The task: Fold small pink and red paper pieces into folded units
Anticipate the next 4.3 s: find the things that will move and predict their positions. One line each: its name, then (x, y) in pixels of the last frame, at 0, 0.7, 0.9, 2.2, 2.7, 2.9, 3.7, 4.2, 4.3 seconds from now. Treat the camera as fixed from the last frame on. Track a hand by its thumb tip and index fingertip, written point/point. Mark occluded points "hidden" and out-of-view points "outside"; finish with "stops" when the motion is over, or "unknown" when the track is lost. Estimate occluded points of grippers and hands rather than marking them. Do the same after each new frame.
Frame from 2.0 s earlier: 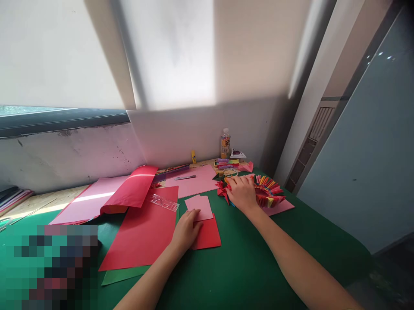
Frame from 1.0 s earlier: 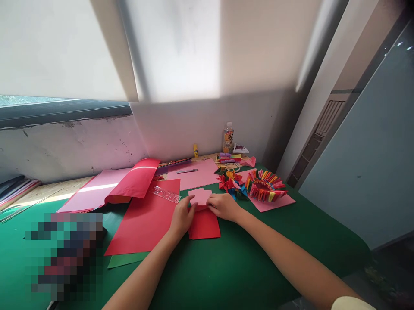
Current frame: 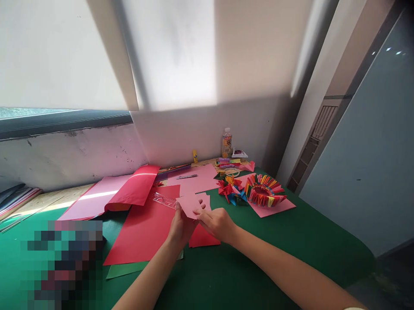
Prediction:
small pink paper square: (193, 206) (194, 217) (195, 218) (197, 222) (197, 222) (197, 222) (197, 220) (199, 217) (198, 215)
left hand: (178, 200)/(195, 196) (198, 210)/(199, 207) (201, 213)/(201, 212) (202, 213)/(201, 217) (203, 214)/(202, 216) (201, 212)/(201, 214) (198, 212)/(198, 212) stops
right hand: (200, 217)/(196, 217) (201, 206)/(201, 202) (199, 209)/(199, 207) stops

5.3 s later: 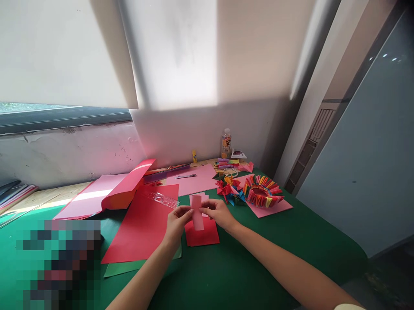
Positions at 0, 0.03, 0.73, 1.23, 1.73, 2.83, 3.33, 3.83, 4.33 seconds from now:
small pink paper square: (197, 213) (197, 213) (198, 211) (199, 211) (199, 211) (199, 211) (200, 213) (204, 218) (204, 222)
left hand: (194, 209)/(192, 209) (194, 209)/(192, 209) (193, 212)/(196, 209) (194, 211)/(196, 209) (195, 211)/(196, 209) (195, 212)/(196, 209) (199, 213)/(194, 202) (201, 218)/(200, 205) (201, 222)/(197, 199)
right hand: (199, 209)/(198, 207) (199, 209)/(198, 207) (200, 208)/(200, 207) (200, 207)/(200, 205) (201, 207)/(199, 205) (200, 208)/(200, 206) (201, 209)/(201, 207) (199, 213)/(197, 213) (198, 217)/(197, 216)

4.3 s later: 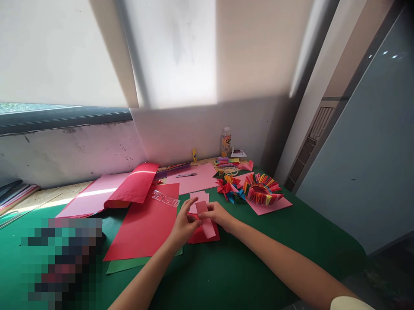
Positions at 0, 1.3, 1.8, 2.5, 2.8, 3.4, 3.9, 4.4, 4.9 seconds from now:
small pink paper square: (205, 220) (219, 195) (202, 212) (198, 209) (198, 209) (202, 214) stops
left hand: (202, 219)/(197, 197) (210, 222)/(211, 228) (199, 210)/(196, 208) (195, 207)/(195, 205) stops
right hand: (199, 215)/(198, 214) (214, 189)/(216, 190) (200, 207)/(200, 206) (200, 208)/(200, 208) (200, 208)/(201, 207) (206, 208)/(200, 208) (200, 211)/(200, 209) stops

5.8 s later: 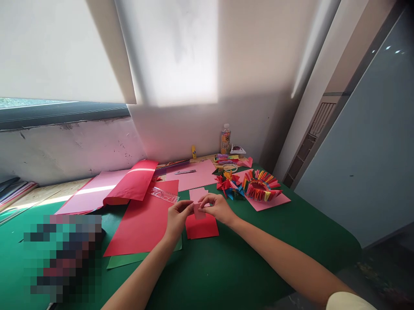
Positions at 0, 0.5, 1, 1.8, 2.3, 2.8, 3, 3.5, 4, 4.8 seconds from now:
right hand: (199, 209)/(201, 208) (198, 206)/(199, 203) (199, 208)/(199, 206) (198, 207)/(199, 211) (199, 206)/(197, 209) (200, 201)/(201, 204) (202, 197)/(202, 200) (201, 198)/(200, 198) (198, 205)/(197, 200) (200, 202)/(198, 200)

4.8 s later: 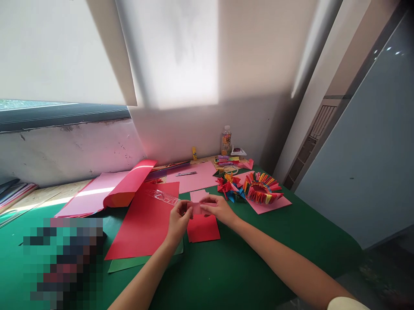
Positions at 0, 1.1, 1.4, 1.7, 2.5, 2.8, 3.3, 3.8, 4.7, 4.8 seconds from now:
small pink paper square: (197, 208) (197, 211) (199, 212) (199, 213) (199, 214) (199, 213) (198, 214) (199, 218) stops
left hand: (193, 205)/(193, 205) (201, 212)/(199, 209) (203, 215)/(200, 212) (205, 217)/(201, 214) (205, 218)/(200, 211) (206, 219)/(200, 212) (206, 219)/(200, 211) (204, 215)/(199, 212) (203, 213)/(200, 208) (203, 213)/(200, 208)

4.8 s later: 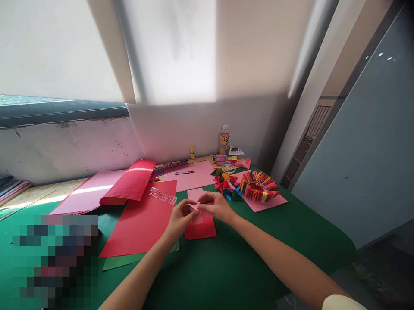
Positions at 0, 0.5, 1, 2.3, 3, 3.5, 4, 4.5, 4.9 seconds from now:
left hand: (199, 210)/(196, 206) (199, 209)/(195, 207) (193, 205)/(192, 202) (194, 205)/(192, 207) (190, 204)/(185, 202) (190, 204)/(185, 204) (192, 205)/(189, 203) stops
right hand: (198, 206)/(198, 203) (201, 200)/(203, 197) (202, 198)/(202, 196) (199, 207)/(195, 208) (200, 211)/(192, 213) (199, 212)/(192, 214) (195, 208)/(195, 209) stops

